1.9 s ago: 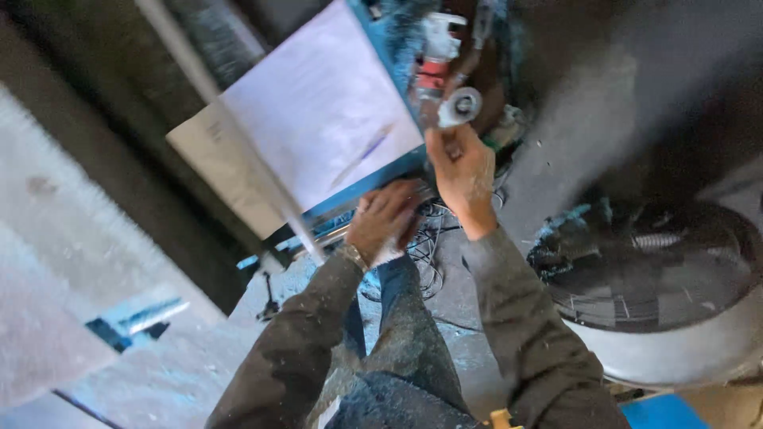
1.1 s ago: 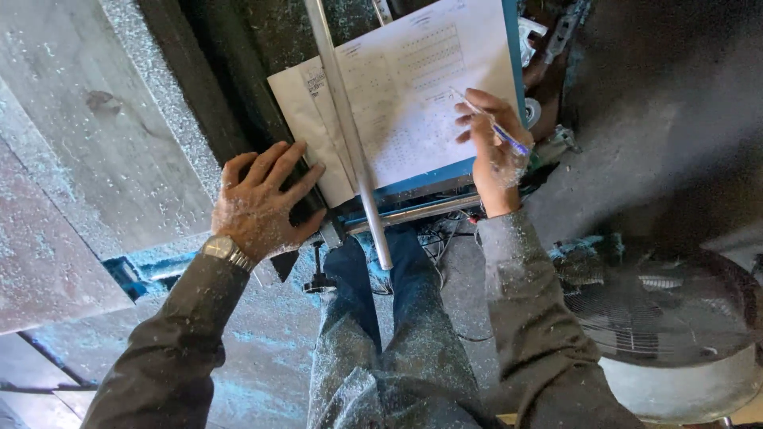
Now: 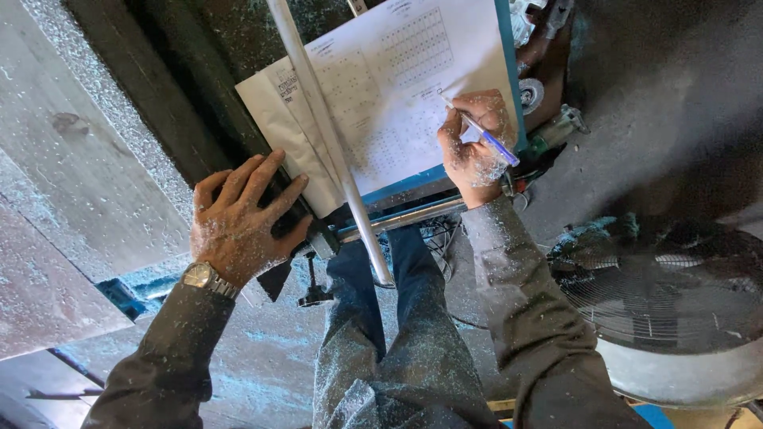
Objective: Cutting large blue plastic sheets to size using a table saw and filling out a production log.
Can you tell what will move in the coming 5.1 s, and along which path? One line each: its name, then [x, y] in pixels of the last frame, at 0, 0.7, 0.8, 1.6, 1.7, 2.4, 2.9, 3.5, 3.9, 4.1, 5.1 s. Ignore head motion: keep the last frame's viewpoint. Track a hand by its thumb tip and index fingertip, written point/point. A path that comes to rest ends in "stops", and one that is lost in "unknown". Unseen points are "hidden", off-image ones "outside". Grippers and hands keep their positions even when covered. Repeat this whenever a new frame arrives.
blue and white ballpoint pen: [480, 130] [511, 149] [504, 150] [410, 142] [437, 125] [453, 116] [454, 123] [436, 111] hidden hidden hidden
left hand: [304, 221]/[303, 181] [299, 218]/[298, 177] [303, 219]/[301, 179] [363, 211]/[365, 178] [360, 213]/[363, 178] [356, 211]/[361, 172] [355, 208]/[359, 170] [364, 208]/[364, 177] [416, 218]/[421, 194] [353, 356]/[353, 342] outside
right hand: [453, 114]/[458, 103] [477, 128]/[491, 125] [474, 133]/[486, 128] [393, 133]/[390, 118] [428, 121]/[422, 107] [434, 95]/[437, 83] [432, 98]/[437, 90] [435, 150]/[456, 158] [457, 375]/[462, 373] outside outside

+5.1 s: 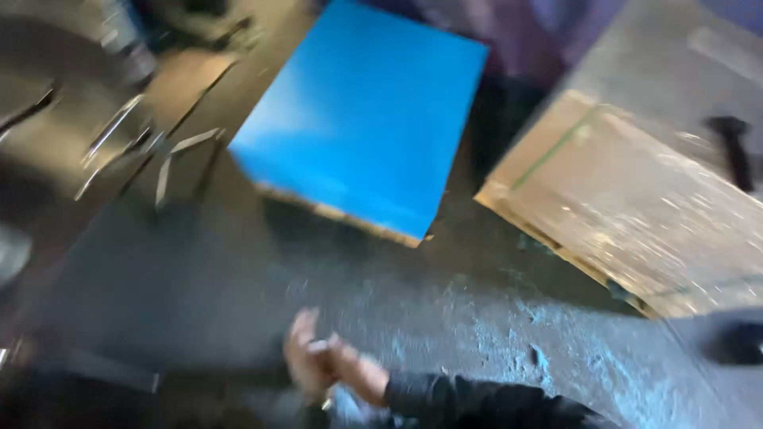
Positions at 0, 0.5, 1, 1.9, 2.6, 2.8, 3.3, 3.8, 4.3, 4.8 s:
large blue plastic sheet: [364, 119] [364, 119] [364, 119] [330, 155] [285, 192] [280, 191] [294, 185] [375, 200] [413, 230] [431, 237]
left hand: [328, 339]/[311, 316] [286, 236]/[331, 247] [219, 228]/[225, 223] [194, 292]/[190, 287] [118, 301]/[87, 293] [130, 325]/[99, 316] [164, 313]/[164, 306] [263, 369]/[251, 356] [286, 247]/[276, 242] [292, 147]/[274, 109]
right hand: [344, 339]/[320, 349] [331, 227]/[331, 221] [366, 281]/[370, 284] [203, 308]/[197, 326] [154, 303]/[163, 303] [159, 309]/[169, 306] [207, 309]/[215, 305] [299, 361]/[294, 357] [349, 401]/[346, 413] [367, 305]/[354, 302]

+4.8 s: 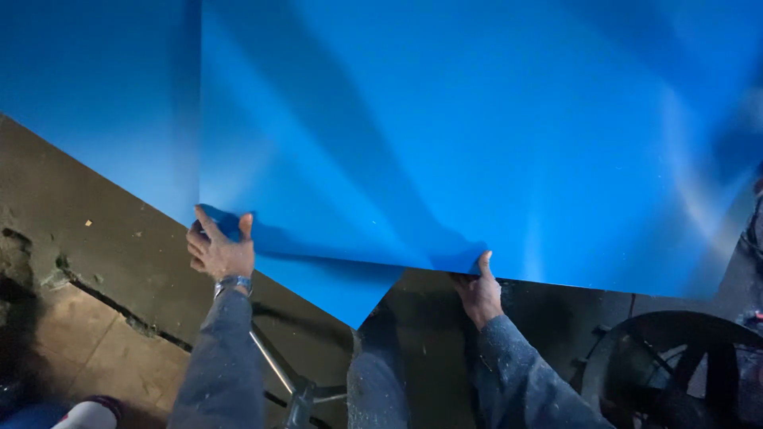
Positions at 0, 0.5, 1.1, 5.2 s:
large blue plastic sheet: [471, 119] [457, 125] [492, 176] outside
left hand: [249, 216]/[195, 207] [266, 283]/[214, 284] [376, 336]/[357, 336] outside
right hand: [488, 254]/[473, 256] [483, 268]/[470, 262] [473, 351]/[468, 350] outside

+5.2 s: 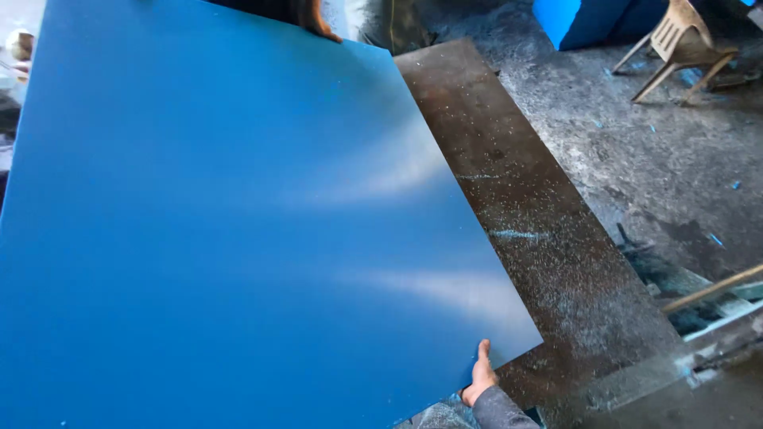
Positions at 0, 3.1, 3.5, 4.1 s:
large blue plastic sheet: [238, 232] hidden [351, 235] [327, 230]

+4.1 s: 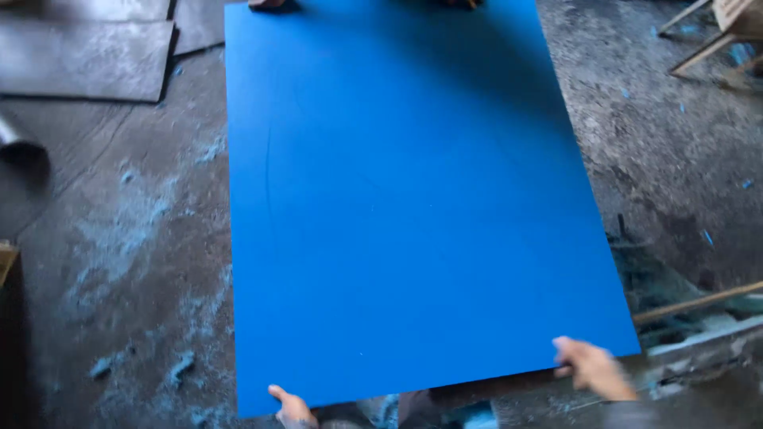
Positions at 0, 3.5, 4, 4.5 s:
large blue plastic sheet: [411, 191] [587, 176] [555, 168] [588, 149]
right hand: [563, 347]/[557, 359] [544, 421]/[524, 425] outside outside

